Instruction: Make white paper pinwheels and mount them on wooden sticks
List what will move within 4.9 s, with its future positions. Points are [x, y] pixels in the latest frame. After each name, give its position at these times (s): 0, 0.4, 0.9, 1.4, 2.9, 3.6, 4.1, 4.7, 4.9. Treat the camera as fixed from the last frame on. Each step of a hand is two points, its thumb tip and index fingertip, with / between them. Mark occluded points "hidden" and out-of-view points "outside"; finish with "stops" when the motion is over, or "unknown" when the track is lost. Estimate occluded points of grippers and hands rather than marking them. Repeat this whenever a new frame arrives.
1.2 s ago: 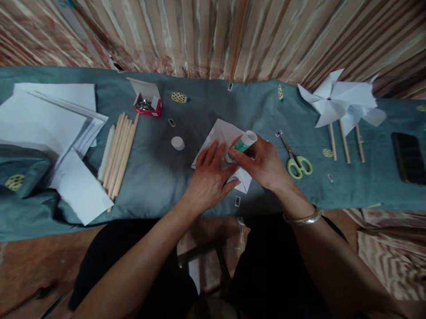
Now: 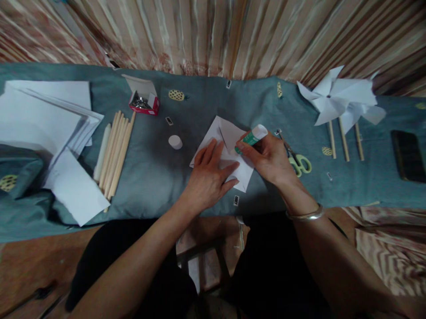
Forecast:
green and white glue stick: [250, 139] [251, 137] [246, 135] [257, 133] [233, 146] [231, 149] [228, 151] [208, 148] [180, 140]
white glue stick cap: [175, 142] [175, 142] [175, 142] [175, 142] [202, 150] [204, 153] [203, 155] [184, 156] [159, 149]
right hand: [237, 144]/[241, 144] [238, 142]/[242, 140] [232, 140]/[237, 140] [246, 131]/[245, 139] [242, 141]/[239, 139] [240, 144]/[236, 141] [236, 148]/[233, 144] [249, 142]/[238, 142] [255, 152]/[249, 152]

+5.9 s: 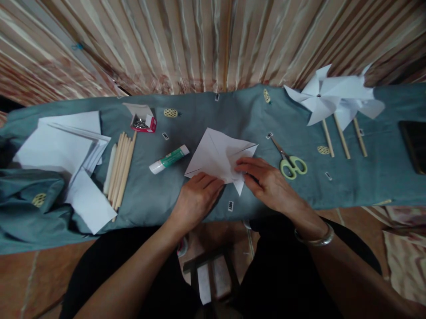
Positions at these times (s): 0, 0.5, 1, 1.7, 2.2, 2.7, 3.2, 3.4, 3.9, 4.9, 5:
white paper square with diagonal cuts: [222, 160] [219, 155] [219, 155] [218, 155] [219, 155] [219, 154] [220, 157] [221, 160] [225, 164] [234, 162] [235, 161]
left hand: [222, 188]/[224, 185] [221, 182]/[221, 172] [217, 179]/[223, 179] [217, 177]/[223, 176] [217, 176]/[223, 177] [220, 181]/[223, 177] [217, 182]/[221, 177] [213, 181]/[220, 178] [222, 186]/[225, 176] [220, 172]/[222, 171] [221, 171]/[222, 168]
right hand: [246, 176]/[232, 172] [227, 172]/[225, 173] [229, 170]/[226, 170] [235, 172]/[223, 167] [231, 172]/[219, 165] [223, 172]/[214, 165] [243, 148]/[238, 134] [250, 145]/[247, 138] [255, 166]/[253, 160] [248, 179]/[239, 175] [243, 182]/[236, 176]

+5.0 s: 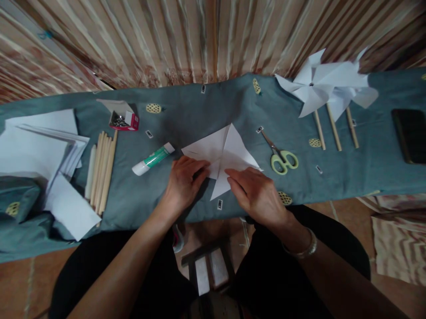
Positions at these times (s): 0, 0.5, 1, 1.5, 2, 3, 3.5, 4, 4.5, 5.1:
white paper square with diagonal cuts: [220, 160] [222, 160] [222, 159] [222, 159] [222, 159] [222, 159] [222, 161] [226, 168] stops
left hand: [208, 170]/[210, 166] [209, 168]/[211, 167] [210, 168]/[212, 168] [209, 168]/[214, 165] [212, 174]/[217, 173] [212, 178]/[216, 172] [212, 177]/[215, 173] [215, 183]/[222, 178] stops
right hand: [231, 181]/[224, 175] [229, 181]/[221, 170] [227, 177]/[219, 164] [223, 177]/[218, 162] [223, 176]/[218, 162] [219, 179]/[216, 162] [244, 149]/[243, 134] [253, 169]/[254, 155] [261, 188]/[244, 177] [252, 193]/[244, 188]

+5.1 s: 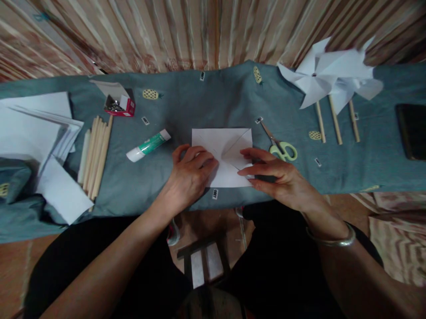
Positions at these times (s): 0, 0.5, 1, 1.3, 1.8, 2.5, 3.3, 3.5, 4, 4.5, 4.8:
right hand: [247, 182]/[239, 177] [232, 166]/[230, 168] [230, 163]/[229, 167] [229, 163]/[228, 167] [229, 162]/[228, 166] [228, 163]/[227, 165] [229, 161]/[229, 165] [232, 164]/[231, 166] [231, 164]/[228, 166] [235, 166]/[223, 164] [260, 153]/[247, 147]

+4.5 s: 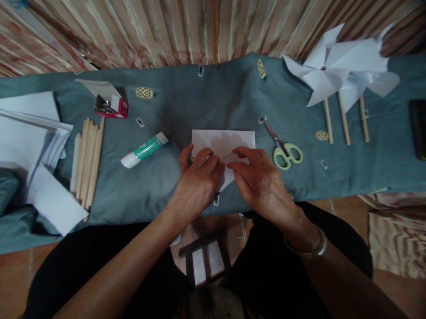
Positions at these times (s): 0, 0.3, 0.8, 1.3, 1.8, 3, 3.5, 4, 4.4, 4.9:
right hand: [237, 172]/[224, 169] [264, 157]/[250, 150] [250, 156]/[234, 150] [239, 173]/[222, 169] [237, 172]/[221, 168] [237, 174]/[222, 168] [253, 145]/[258, 126] [254, 149]/[249, 148] [248, 157]/[239, 156] [236, 165]/[227, 165]

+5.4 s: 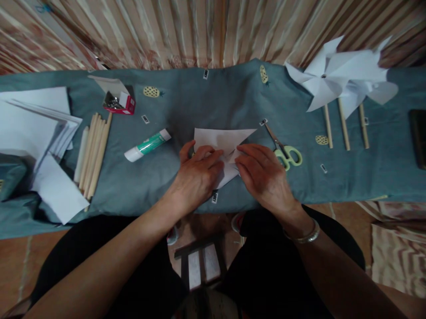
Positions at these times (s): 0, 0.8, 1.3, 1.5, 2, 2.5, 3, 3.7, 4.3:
right hand: [240, 164]/[232, 162] [231, 163]/[223, 163] [231, 163]/[223, 160] [231, 163]/[223, 161] [231, 162]/[225, 161] [229, 166]/[224, 164] [227, 166]/[223, 166] [234, 167]/[224, 160] [248, 160]/[235, 149]

